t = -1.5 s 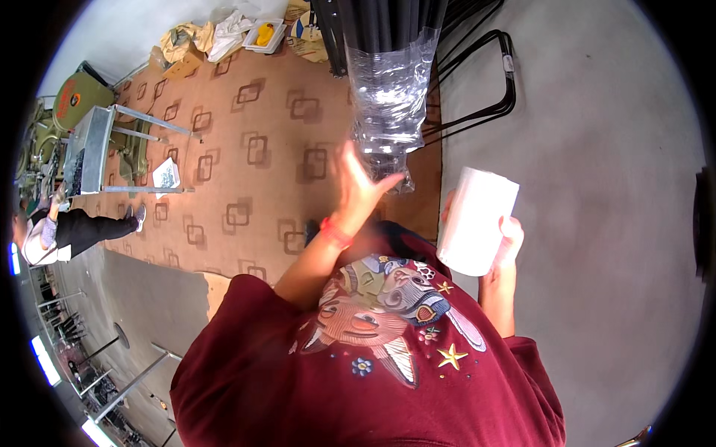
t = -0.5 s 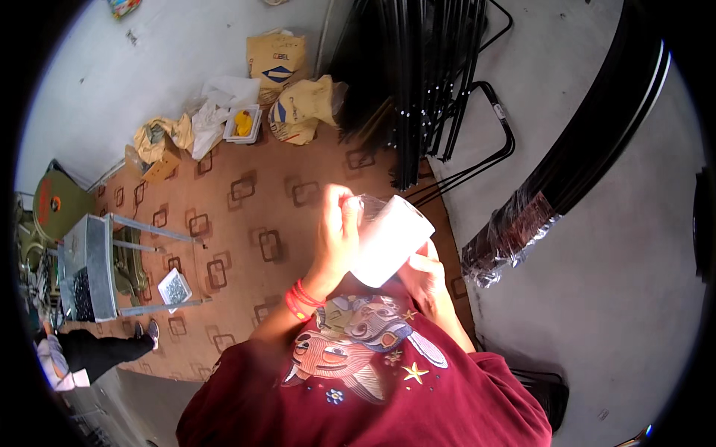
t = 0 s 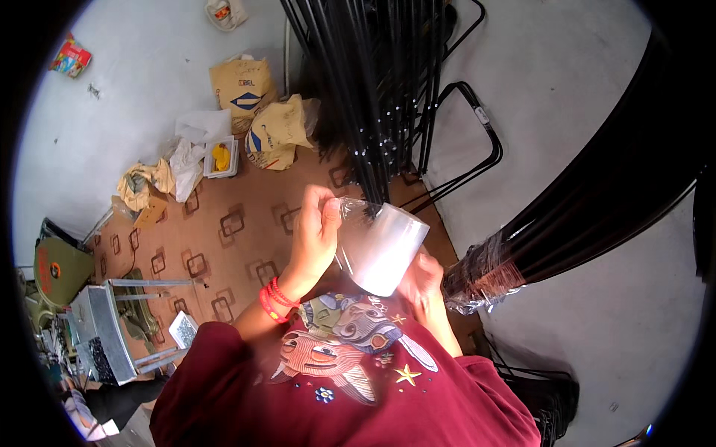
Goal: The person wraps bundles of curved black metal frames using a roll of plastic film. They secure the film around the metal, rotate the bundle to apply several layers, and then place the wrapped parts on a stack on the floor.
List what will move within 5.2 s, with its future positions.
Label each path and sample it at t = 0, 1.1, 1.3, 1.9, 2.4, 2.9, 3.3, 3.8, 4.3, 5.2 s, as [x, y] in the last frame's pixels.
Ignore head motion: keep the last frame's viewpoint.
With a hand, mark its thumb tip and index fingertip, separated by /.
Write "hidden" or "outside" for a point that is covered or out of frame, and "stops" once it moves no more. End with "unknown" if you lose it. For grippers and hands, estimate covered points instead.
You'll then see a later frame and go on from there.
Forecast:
roll of clear plastic film: [387, 249] [388, 174] [396, 168] [387, 178] [408, 170] [426, 140] [415, 126] [442, 169] [369, 153] [340, 259]
bundle of curved black metal frames: [369, 101] [342, 107] [348, 101] [338, 110] [345, 96] [350, 72] [352, 58] [370, 75] [377, 87] [377, 87]
left hand: [335, 200]/[331, 205] [385, 130]/[394, 127] [386, 132]/[391, 128] [368, 153]/[377, 143] [376, 147]/[386, 141] [369, 60]/[393, 70] [387, 61]/[415, 79] [332, 86]/[337, 80] [335, 175]/[343, 141] [287, 153]/[285, 150]
right hand: [418, 254]/[388, 225] [401, 204]/[374, 155] [413, 196]/[383, 146] [400, 207]/[376, 160] [418, 194]/[401, 143] [441, 162]/[424, 112] [430, 149]/[403, 91] [454, 190]/[455, 143] [374, 183]/[391, 137] [377, 273]/[351, 225]

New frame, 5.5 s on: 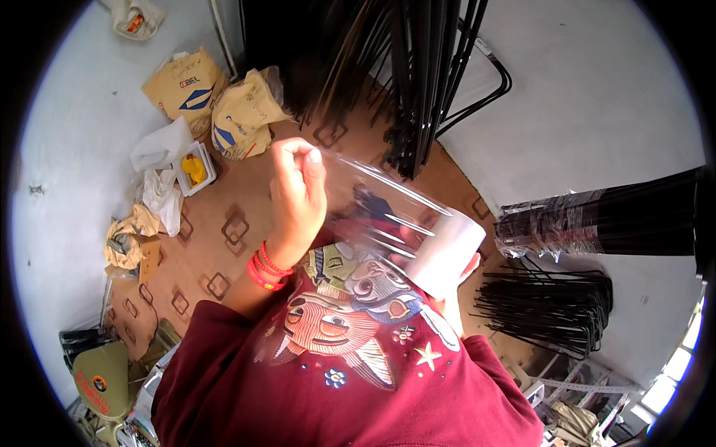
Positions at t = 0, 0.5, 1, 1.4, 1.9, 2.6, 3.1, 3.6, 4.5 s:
roll of clear plastic film: [445, 255] [531, 143] [506, 72] [513, 63] hidden hidden [401, 23] [386, 74] [422, 52]
bundle of curved black metal frames: [428, 73] [428, 73] outside outside [398, 10] [526, 29] [545, 27] [523, 27] [500, 16]
left hand: [314, 151]/[307, 148] [336, 68]/[343, 71] [458, 57]/[466, 63] [450, 58]/[458, 61] [418, 69]/[427, 69] [450, 84]/[463, 83] [454, 62]/[460, 55] [380, 60]/[378, 40] [425, 85]/[402, 54]
right hand: [474, 263]/[432, 216] [515, 144]/[547, 128] [504, 79]/[515, 57] [508, 79]/[521, 49] [429, 22]/[425, 5] [451, 33]/[434, 11] [440, 28]/[397, 23] [426, 34]/[369, 51] [440, 145]/[422, 112]

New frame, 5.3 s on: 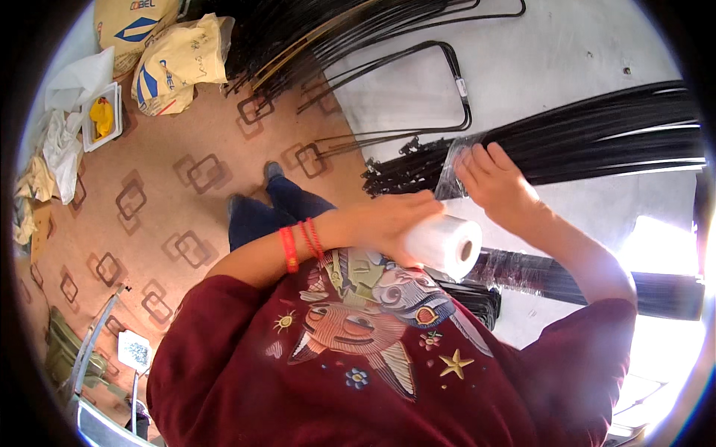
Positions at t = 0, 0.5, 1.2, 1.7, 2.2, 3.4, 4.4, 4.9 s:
roll of clear plastic film: [443, 245] [486, 217] [493, 204] [444, 142] [396, 122] [363, 181] [394, 242] [423, 280]
bundle of curved black metal frames: [548, 145] [563, 136] [513, 161] [491, 146] [500, 124] [444, 102] [382, 105] [382, 105]
left hand: [414, 260]/[439, 210] [462, 238]/[479, 191] [495, 216]/[503, 168] [484, 226]/[497, 169] [398, 159]/[383, 106] [345, 209]/[365, 152] [388, 271]/[385, 217] [429, 245]/[419, 226]
right hand: [486, 183]/[466, 156] [545, 249]/[554, 235] [491, 209]/[492, 196] [470, 164]/[465, 139] [466, 136]/[436, 112] [380, 177]/[381, 163] [390, 270]/[434, 231] [428, 298]/[433, 262]

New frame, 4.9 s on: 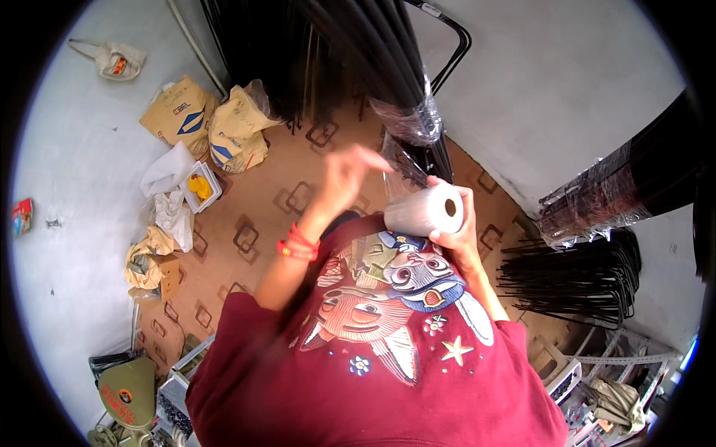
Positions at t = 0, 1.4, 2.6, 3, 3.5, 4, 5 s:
roll of clear plastic film: [425, 211] [292, 118] [378, 229] [504, 196] [417, 156] [327, 125] [361, 231]
bundle of curved black metal frames: [386, 73] [386, 73] [386, 73] [433, 82] [418, 66] [349, 80] [349, 80]
left hand: [362, 159]/[387, 150] [309, 123]/[302, 111] [355, 223]/[373, 195] [394, 97]/[415, 98] [355, 115]/[358, 108] [337, 140]/[325, 114] [327, 163]/[354, 158]
right hand: [430, 232]/[443, 187] [300, 116]/[283, 111] [373, 255]/[388, 207] [493, 200]/[508, 175] [378, 112]/[369, 104] [352, 101]/[335, 107] [345, 252]/[374, 203]

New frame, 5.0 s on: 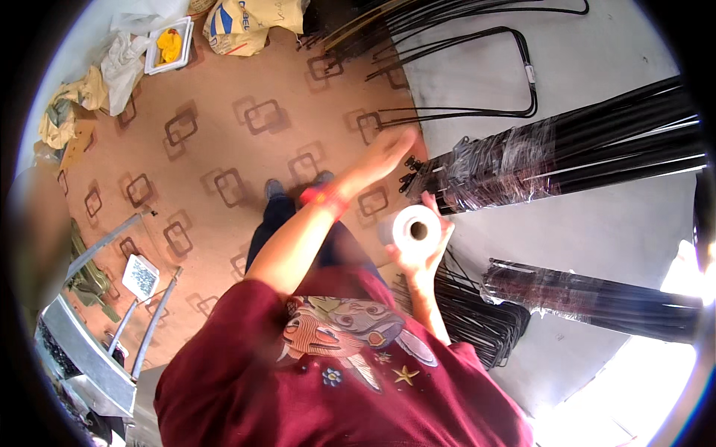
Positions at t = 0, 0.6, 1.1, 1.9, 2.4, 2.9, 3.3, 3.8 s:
roll of clear plastic film: [412, 230] [474, 150] [439, 131] [401, 97] [330, 254] [397, 256] [438, 271] [447, 253]
bundle of curved black metal frames: [548, 154] [548, 154] [548, 154] [534, 149] [535, 159] [500, 196] stops
left hand: [428, 146]/[437, 154] [472, 171]/[480, 166] [429, 154]/[419, 129] [384, 80]/[404, 77] [328, 243]/[354, 231] [394, 250]/[412, 232] [431, 289]/[439, 253] [431, 243]/[438, 229]
right hand: [390, 245]/[431, 208] [489, 173]/[482, 159] [461, 137]/[456, 117] [441, 141]/[427, 139] [454, 190]/[454, 179] [372, 268]/[414, 236] [439, 285]/[447, 250] [447, 255]/[462, 241]

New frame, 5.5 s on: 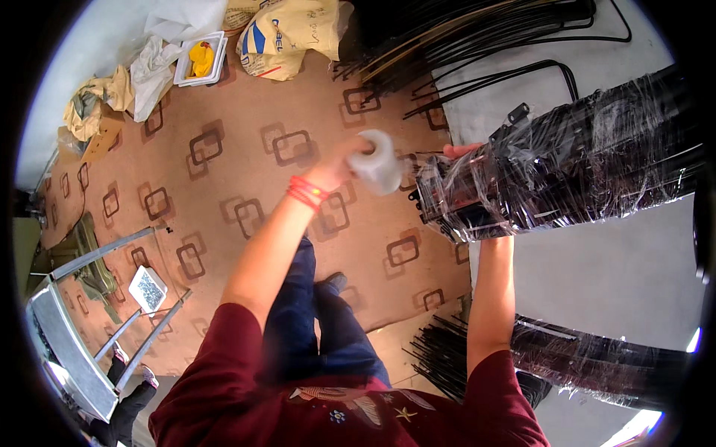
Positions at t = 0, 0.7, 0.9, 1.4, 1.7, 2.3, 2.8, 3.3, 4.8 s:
roll of clear plastic film: [375, 162] [433, 291] [441, 301] [466, 319] [516, 303] [441, 267] [376, 236] [384, 245] [416, 200]
bundle of curved black metal frames: [571, 162] [553, 173] [556, 196] [508, 174] [486, 150] [477, 151] [490, 132] [477, 118] [590, 133]
left hand: [364, 145]/[377, 144] [405, 279]/[425, 255] [423, 284]/[438, 266] [451, 208]/[480, 220] [431, 200]/[457, 205] [410, 200]/[415, 199] [348, 212]/[383, 207] [354, 237]/[385, 216] [416, 242]/[398, 185]
right hand: [487, 174]/[467, 144] [473, 232]/[464, 226] [459, 317]/[491, 281] [456, 347]/[476, 299] [505, 313]/[525, 281] [455, 203]/[447, 192] [460, 186]/[444, 179] [460, 207]/[432, 217] [573, 181]/[554, 172]

